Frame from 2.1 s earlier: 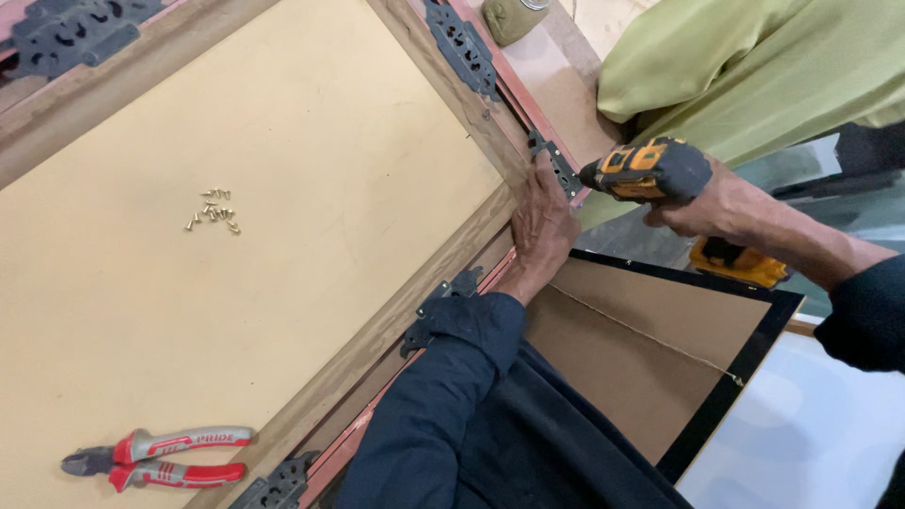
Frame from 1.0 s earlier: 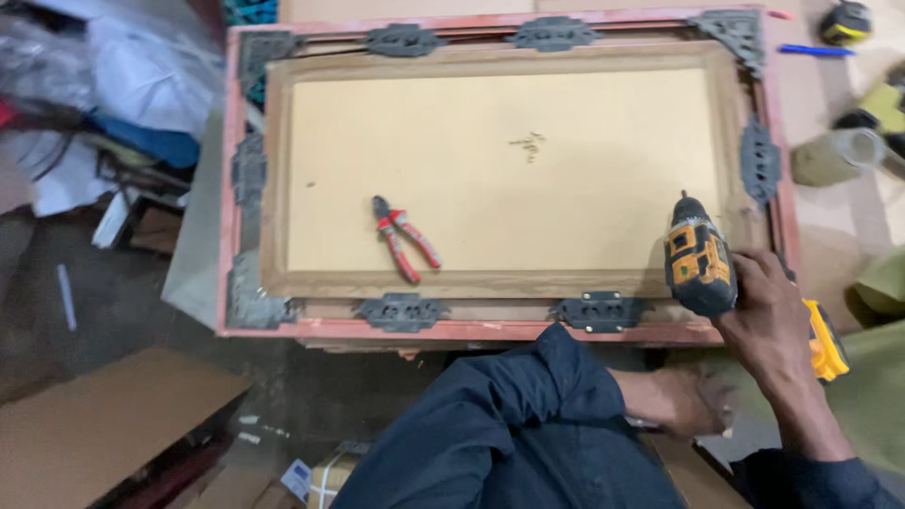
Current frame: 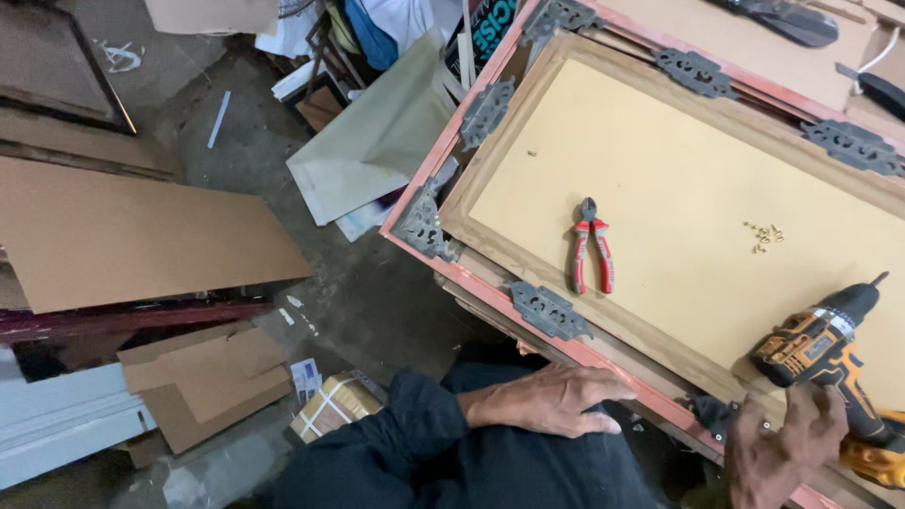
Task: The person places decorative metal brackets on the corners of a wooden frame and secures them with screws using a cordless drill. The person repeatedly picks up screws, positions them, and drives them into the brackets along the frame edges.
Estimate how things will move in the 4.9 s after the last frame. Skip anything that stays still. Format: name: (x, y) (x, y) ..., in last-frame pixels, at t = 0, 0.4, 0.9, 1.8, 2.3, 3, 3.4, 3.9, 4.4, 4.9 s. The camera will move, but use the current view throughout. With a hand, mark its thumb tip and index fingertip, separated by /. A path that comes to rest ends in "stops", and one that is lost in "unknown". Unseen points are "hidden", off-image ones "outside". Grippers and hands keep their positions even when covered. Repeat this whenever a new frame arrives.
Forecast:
orange and black cordless drill: (823, 353) (823, 353) (823, 351) (768, 374) outside (775, 494) (728, 451) (625, 438) (524, 441) (562, 408)
small brass screw: hidden hidden hidden hidden hidden hidden (683, 281) (631, 297) (592, 320) (571, 317)
left hand: (613, 432)/(630, 395) (623, 434)/(639, 401) (621, 455)/(632, 423) (508, 302)/(528, 284) (758, 262)/(755, 252) (750, 266)/(760, 268) (679, 268)/(682, 275) (627, 273)/(632, 285) (582, 298)/(585, 309) (578, 336)/(579, 258)
right hand: (756, 404)/(784, 393) (643, 402)/(658, 374) (810, 433)/(888, 405) (761, 371)/(814, 382) (631, 491)/(664, 493) (669, 499)/(698, 491) (669, 435)/(692, 427) (587, 427)/(618, 423) (495, 430)/(517, 425) (534, 410)/(561, 410)

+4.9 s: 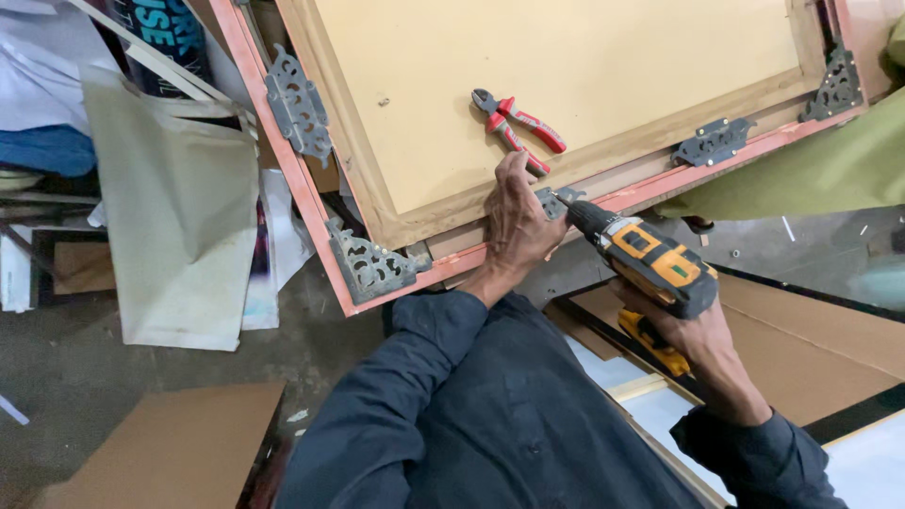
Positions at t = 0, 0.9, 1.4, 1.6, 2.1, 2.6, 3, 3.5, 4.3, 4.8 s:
orange and black cordless drill: (653, 269) (657, 247) (650, 229) (657, 236) (719, 299) (721, 284) (686, 279) (674, 311) (628, 277) (620, 270)
small brass screw: hidden hidden hidden hidden hidden hidden (617, 146) (611, 167) (528, 208) (519, 204)
left hand: (581, 204)/(525, 149) (561, 217)/(526, 155) (562, 220)/(528, 154) (559, 209)/(529, 152) outside (621, 26)/(624, 17) (625, 113)/(632, 128) (607, 153)/(624, 166) (554, 231)/(495, 174) (541, 228)/(495, 176)
right hand: (616, 288)/(628, 265) (627, 270)/(628, 247) (625, 258)/(632, 233) (647, 271)/(662, 260) (680, 317)/(688, 304) (686, 312)/(693, 296) (644, 295)/(653, 278) (630, 310)/(647, 291) (600, 302)/(606, 281) (592, 299)/(597, 277)

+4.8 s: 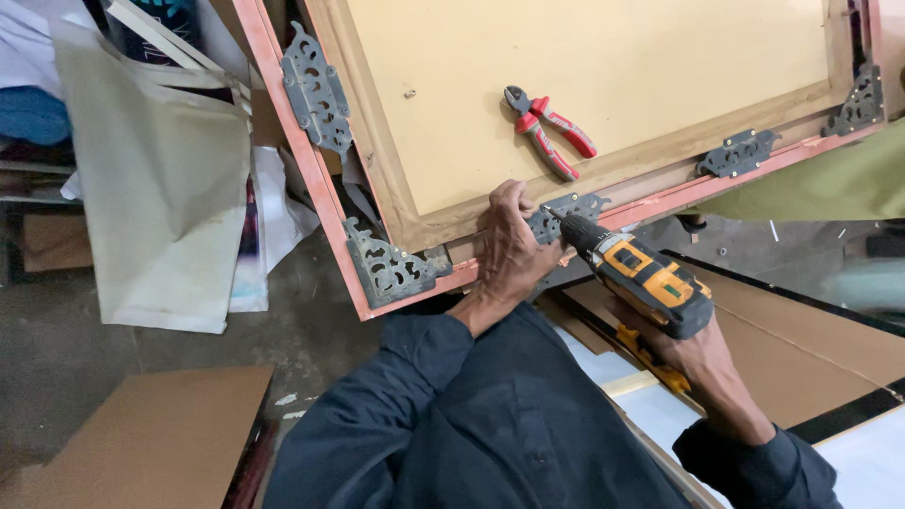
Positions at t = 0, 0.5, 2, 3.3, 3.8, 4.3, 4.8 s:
orange and black cordless drill: (643, 283) (645, 287) (745, 321) (722, 337) (718, 343) (721, 239) (711, 237)
small brass screw: hidden hidden hidden (661, 201) (609, 238) (599, 236) (589, 233)
left hand: (565, 235)/(524, 180) (562, 241)/(524, 180) outside (658, 185)/(666, 191) (613, 293)/(612, 279) (594, 284)/(606, 211) (597, 283)/(603, 211)
right hand: (613, 311)/(619, 288) (618, 316)/(625, 298) (704, 338)/(715, 315) (669, 340)/(683, 323) (685, 365)/(692, 337) (679, 278)/(695, 259) (681, 280)/(679, 257)

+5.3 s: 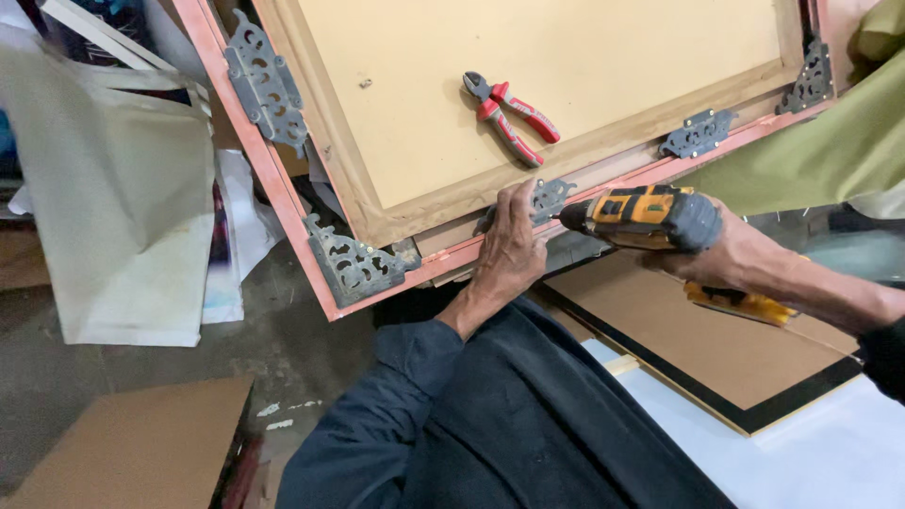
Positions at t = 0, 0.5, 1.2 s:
orange and black cordless drill: (662, 229) (682, 224) (685, 312)
left hand: (533, 238)/(532, 177) (535, 230)/(531, 176) outside
right hand: (636, 262)/(629, 228) (688, 264)/(665, 234) (658, 326)/(665, 311)

